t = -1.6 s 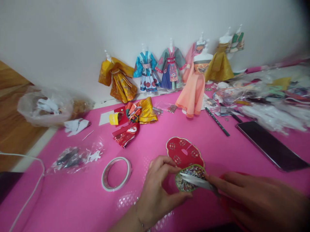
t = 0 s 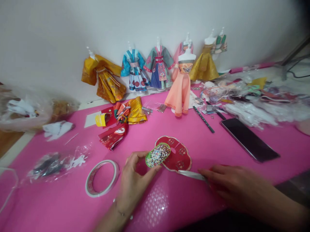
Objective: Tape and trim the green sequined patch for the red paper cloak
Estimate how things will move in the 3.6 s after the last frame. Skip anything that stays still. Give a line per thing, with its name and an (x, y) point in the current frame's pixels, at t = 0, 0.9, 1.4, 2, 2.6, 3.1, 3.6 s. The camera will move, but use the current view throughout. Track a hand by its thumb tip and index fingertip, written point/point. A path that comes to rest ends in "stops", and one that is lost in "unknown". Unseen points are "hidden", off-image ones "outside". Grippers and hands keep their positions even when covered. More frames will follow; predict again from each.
green oval container of sequins: (158, 155) (163, 159) (164, 159) (164, 159) (165, 159) (156, 153) (152, 150)
red-handled scissors: hidden (208, 181) (208, 181) (207, 181) (207, 181) (209, 175) (217, 157)
left hand: (159, 163)/(150, 157) (163, 166)/(157, 159) (163, 166)/(157, 159) (163, 167)/(158, 159) (163, 167)/(158, 160) (155, 160)/(150, 155) (150, 156)/(147, 152)

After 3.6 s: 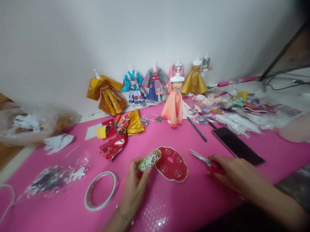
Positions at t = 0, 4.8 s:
red-handled scissors: (211, 164) (200, 154)
right hand: (213, 169)/(209, 164) (255, 151)/(249, 145)

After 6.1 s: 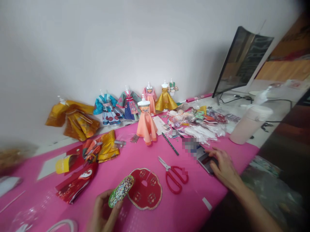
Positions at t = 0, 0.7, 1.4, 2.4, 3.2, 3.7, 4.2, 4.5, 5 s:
green oval container of sequins: (121, 191) (124, 193) (146, 225) (153, 226) (152, 225) (152, 224) (153, 219) (155, 213) (154, 215)
left hand: (120, 200)/(116, 193) (122, 201)/(119, 193) outside/(141, 216) outside/(148, 217) outside/(148, 217) outside/(148, 215) outside/(138, 205) outside/(134, 208) outside/(131, 216)
right hand: (212, 161)/(209, 157) (187, 186)/(185, 189) outside/(158, 196) (163, 231)/(162, 200) outside/(160, 205) outside/(161, 204) (162, 229)/(163, 202) (163, 221)/(165, 198) (162, 224)/(163, 200)

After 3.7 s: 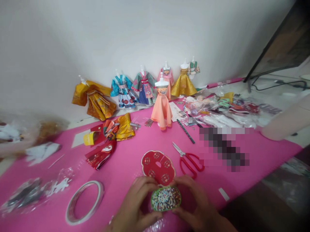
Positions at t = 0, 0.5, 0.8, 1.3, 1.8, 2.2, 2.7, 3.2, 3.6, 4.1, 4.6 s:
green oval container of sequins: (166, 198) (167, 195) (169, 190) (168, 192) (167, 195) (169, 198) stops
left hand: (163, 220)/(162, 190) (155, 223)/(152, 180) (150, 210)/(149, 182) (149, 209)/(147, 188) (157, 217)/(153, 196) (161, 223)/(162, 199) (162, 225)/(162, 204) (162, 226)/(161, 204) (162, 226)/(162, 202) (161, 225)/(161, 199) (161, 226)/(160, 202)
right hand: (175, 209)/(176, 184) (176, 205)/(178, 183) (178, 199)/(180, 180) (176, 201)/(178, 181) (176, 201)/(177, 182) (177, 205)/(176, 185) stops

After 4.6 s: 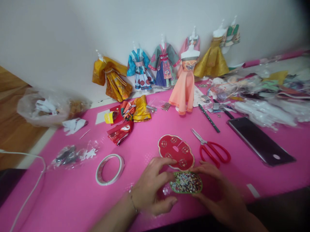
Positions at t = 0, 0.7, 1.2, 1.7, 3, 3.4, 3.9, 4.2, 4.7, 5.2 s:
left hand: (179, 204)/(178, 183) (179, 204)/(180, 182) (178, 204)/(179, 182) (180, 207)/(180, 185) (184, 208)/(179, 177) (185, 217)/(183, 188) (183, 217)/(183, 188) (184, 215)/(184, 188) (176, 197)/(180, 185) (186, 210)/(181, 173)

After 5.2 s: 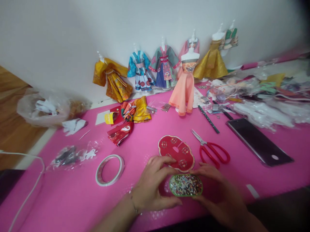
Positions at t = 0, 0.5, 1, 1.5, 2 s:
green oval container of sequins: (186, 186) (185, 185) (162, 157) (164, 159) (177, 182)
red-handled scissors: (208, 148) (208, 148) (209, 148) (212, 145) (218, 189)
left hand: (186, 210)/(182, 174) (184, 202)/(182, 175) (158, 162)/(156, 153) (161, 165)/(159, 157) (176, 195)/(174, 175)
right hand: (195, 192)/(197, 174) (193, 194)/(195, 176) (211, 153)/(211, 147) (217, 153)/(212, 143) (232, 190)/(207, 179)

